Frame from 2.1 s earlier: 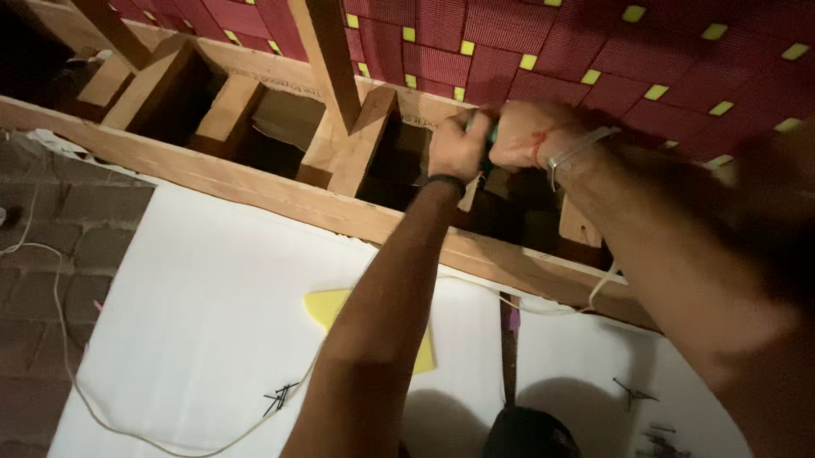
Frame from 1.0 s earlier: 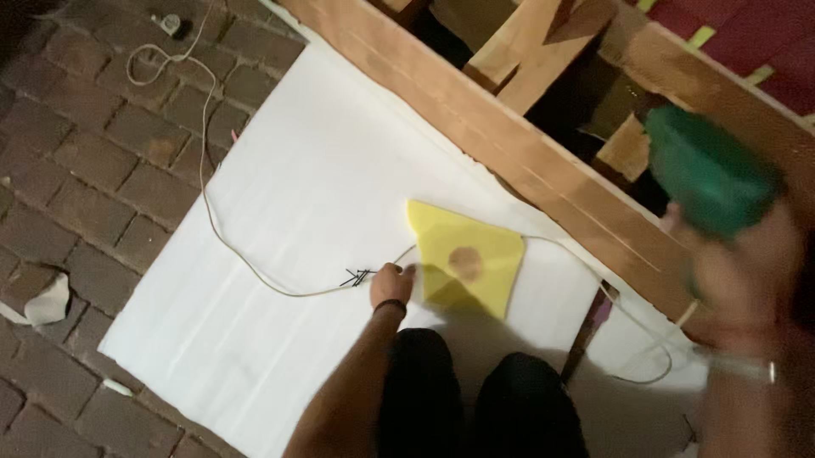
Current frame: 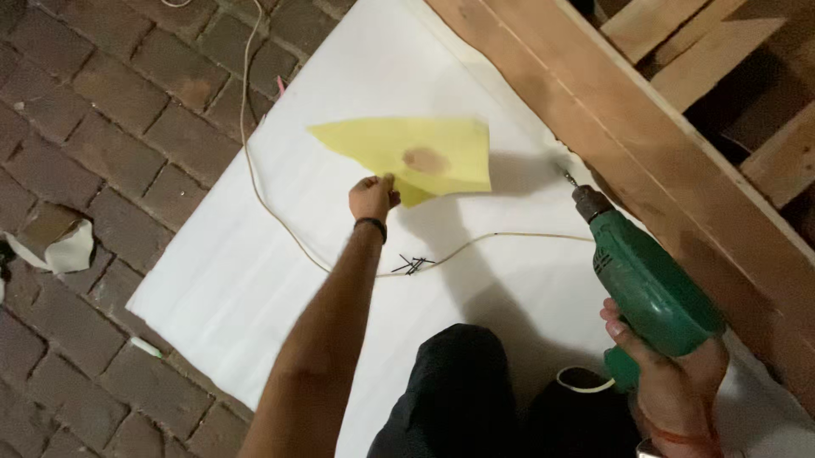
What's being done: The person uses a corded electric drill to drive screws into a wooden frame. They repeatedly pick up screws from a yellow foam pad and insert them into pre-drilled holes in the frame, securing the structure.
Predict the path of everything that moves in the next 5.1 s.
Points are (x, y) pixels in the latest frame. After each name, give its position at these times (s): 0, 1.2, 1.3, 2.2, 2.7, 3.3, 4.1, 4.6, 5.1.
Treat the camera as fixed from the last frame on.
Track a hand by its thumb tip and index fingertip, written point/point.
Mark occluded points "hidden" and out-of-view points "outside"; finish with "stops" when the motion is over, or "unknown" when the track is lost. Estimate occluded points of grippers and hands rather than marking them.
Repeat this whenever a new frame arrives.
green corded electric drill: (649, 282) (536, 245) (535, 238) (534, 232) (481, 156) (474, 173) (474, 174) (478, 171) (501, 210)
yellow foam pad with a brown stain: (418, 158) (400, 116) stops
bunch of black screws: (413, 265) (418, 263) (418, 266) (394, 247) (378, 215) hidden hidden (370, 193) hidden
left hand: (388, 174)/(389, 182) (413, 267)/(417, 257) (413, 272)/(421, 258) (399, 244)/(403, 241) (376, 212)/(381, 211) (385, 239)/(388, 243) (455, 279)/(447, 287) (357, 181)/(369, 188) (349, 101)/(352, 102)
right hand: (611, 322)/(629, 295) (515, 281)/(524, 257) (511, 275)/(520, 251) (512, 269)/(518, 243) (487, 203)/(501, 140) (474, 220)/(490, 160) (475, 219)/(491, 159) (480, 220)/(496, 158) (509, 252)/(518, 199)

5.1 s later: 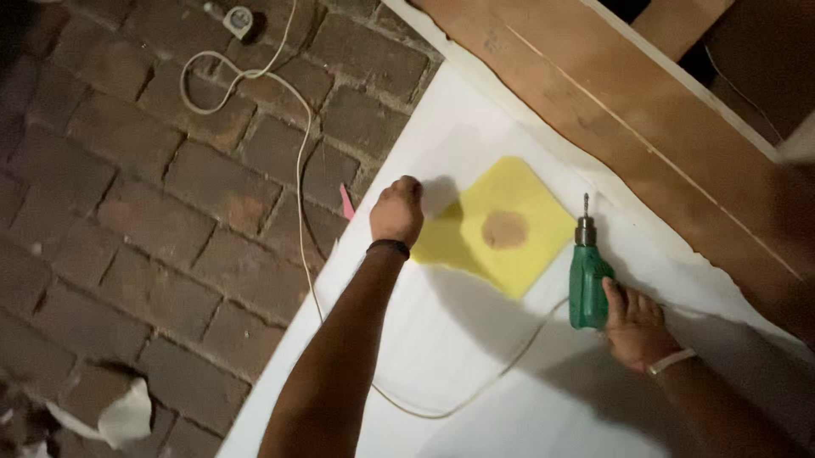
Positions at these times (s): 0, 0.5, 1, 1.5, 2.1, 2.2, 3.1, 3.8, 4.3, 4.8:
green corded electric drill: (588, 285) (599, 305) (589, 295) (564, 260) (553, 259) (564, 258) (575, 268) outside outside outside
black screw: hidden hidden hidden hidden (470, 270) (488, 257) (475, 232) (611, 150) (798, 137) outside
left hand: (413, 191)/(414, 190) (421, 215)/(423, 205) (420, 197)/(420, 189) (440, 223)/(423, 222) (476, 278)/(470, 274) (491, 268)/(486, 266) (477, 238)/(471, 242) (613, 153)/(628, 146) (775, 132)/(801, 133) outside
right hand: (605, 332)/(610, 275) (620, 342)/(610, 294) (613, 322)/(602, 277) (588, 306)/(582, 246) (583, 303)/(569, 245) (596, 297)/(576, 243) (612, 315)/(588, 248) outside outside outside

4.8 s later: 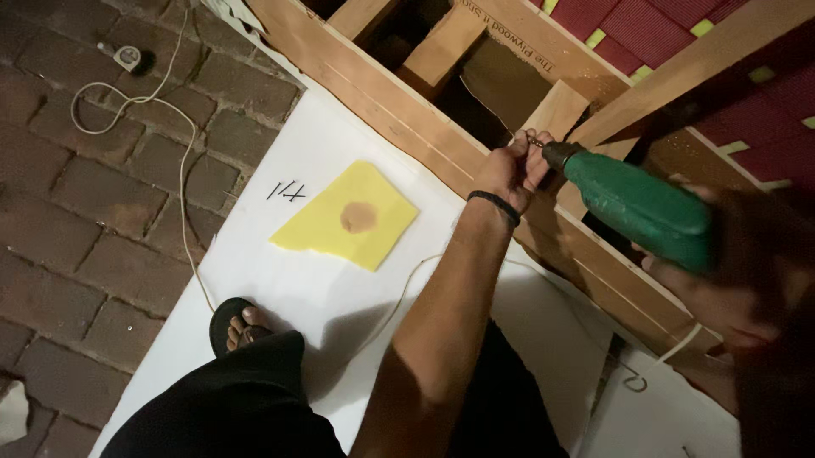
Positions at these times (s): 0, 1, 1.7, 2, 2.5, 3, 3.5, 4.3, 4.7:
green corded electric drill: (637, 207) (615, 188) (626, 160) (604, 153) (588, 138) (571, 129) (560, 151) (559, 165) (569, 171)
left hand: (523, 130)/(534, 129) (537, 160)/(536, 166) (660, 109)/(658, 110) (610, 109)/(619, 112) (590, 91)/(598, 97) (558, 103)/(559, 102) (553, 112)/(550, 118) (552, 128)/(545, 135) (567, 135)/(568, 139)
right hand: (647, 261)/(682, 193) (628, 230)/(624, 205) (617, 191)/(633, 183) (606, 187)/(623, 172) (588, 171)/(601, 142) (577, 166)/(591, 149) (561, 183)/(572, 167) (568, 201)/(582, 180) (568, 206)/(584, 180)

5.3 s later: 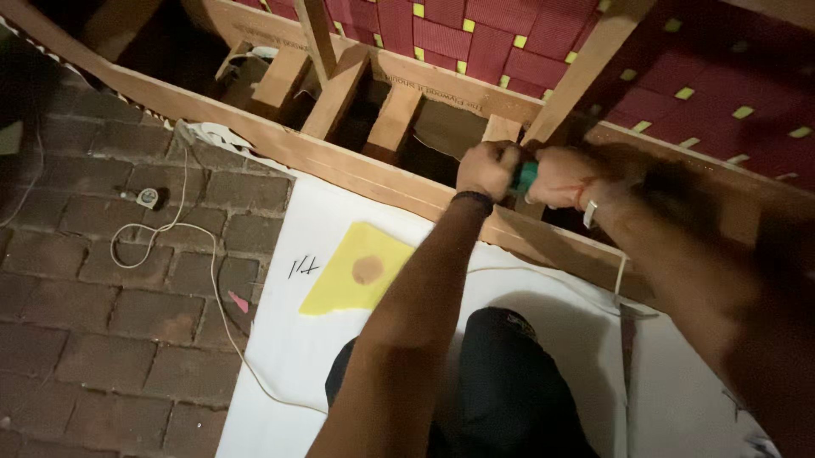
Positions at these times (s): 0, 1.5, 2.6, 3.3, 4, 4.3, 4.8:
green corded electric drill: (525, 176) (435, 272) (460, 266) (530, 263) (549, 163) (544, 148) (539, 100)
black screw: hidden hidden (362, 279) (435, 189) (516, 138) (514, 139) hidden
left hand: (514, 148)/(519, 150) (298, 260)/(296, 257) (355, 282)/(359, 285) (434, 193)/(446, 189) (514, 150)/(522, 138) (516, 156)/(525, 138) (536, 65)/(541, 79)
right hand: (529, 198)/(536, 175) (442, 309)/(457, 282) (462, 301)/(468, 268) (537, 305)/(550, 284) (547, 199)/(560, 173) (538, 177)/(544, 164) (528, 128)/(571, 85)

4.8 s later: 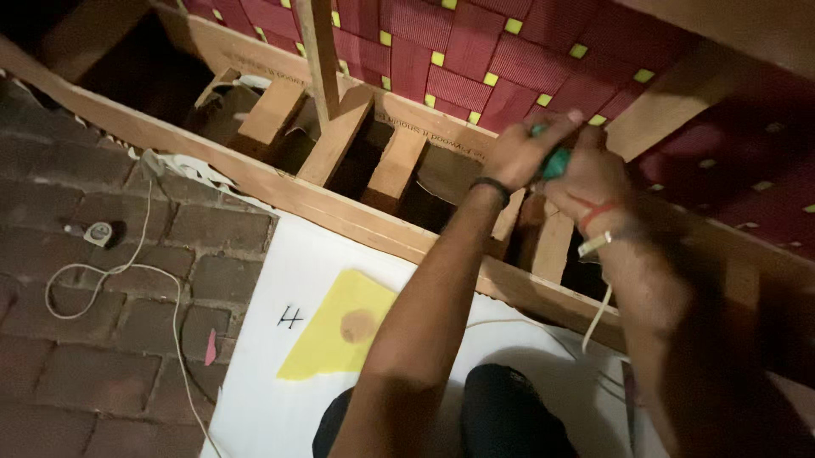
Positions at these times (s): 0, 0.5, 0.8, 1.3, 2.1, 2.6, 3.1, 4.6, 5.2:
green corded electric drill: (551, 156) (556, 147) (544, 146) (536, 156) (536, 173) (545, 175) (539, 184) (533, 186) (528, 200)
left hand: (551, 123)/(550, 134) (561, 114)/(533, 130) (550, 115)/(534, 133) (548, 121)/(524, 132) (546, 147)/(529, 151) (562, 143)/(536, 156) (560, 147)/(532, 146) (496, 218)/(496, 204) (310, 310)/(305, 307)
right hand: (542, 185)/(585, 145) (534, 170)/(552, 176) (531, 168)/(575, 146) (522, 174)/(567, 145) (531, 186)/(571, 161) (533, 190)/(552, 187) (530, 183)/(550, 179) (526, 219)/(554, 186) (522, 218)/(541, 188)

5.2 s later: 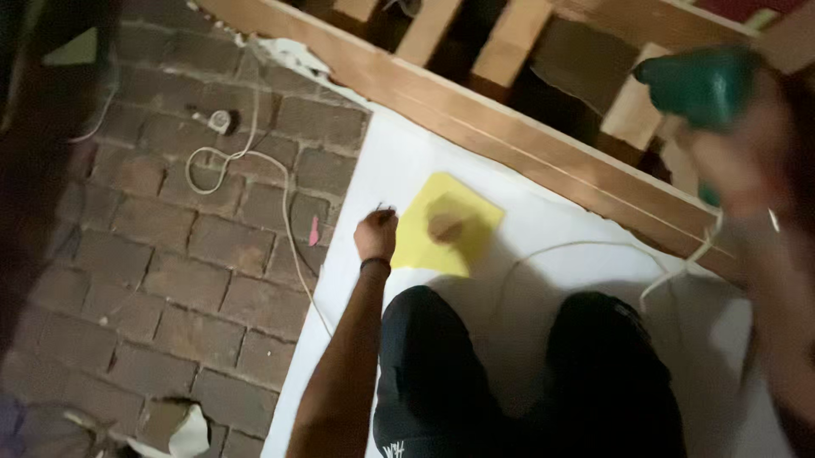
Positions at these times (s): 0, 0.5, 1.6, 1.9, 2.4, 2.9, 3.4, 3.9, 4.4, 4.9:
green corded electric drill: (698, 87) (576, 223) (574, 240) (599, 234) (728, 201) (763, 182) (769, 151) (758, 77) (749, 50) (720, 61)
black screw: hidden hidden (434, 235) (416, 227) (583, 110) (622, 98) (640, 99) hidden hidden hidden
left hand: (396, 211)/(392, 207) (385, 210)/(375, 211) (420, 235)/(418, 234) (413, 224)/(412, 233) (569, 116)/(585, 110) (613, 86)/(626, 96) (636, 96)/(651, 97) (650, 84)/(648, 89) outside/(732, 10) (738, 8)/(691, 30)
right hand: (681, 113)/(727, 66) (558, 263)/(580, 238) (567, 275)/(583, 241) (589, 273)/(605, 239) (704, 245)/(736, 209) (743, 230)/(790, 193) (767, 203)/outside (758, 127)/(774, 57) (742, 98)/(761, 79) (734, 100)/(761, 48)

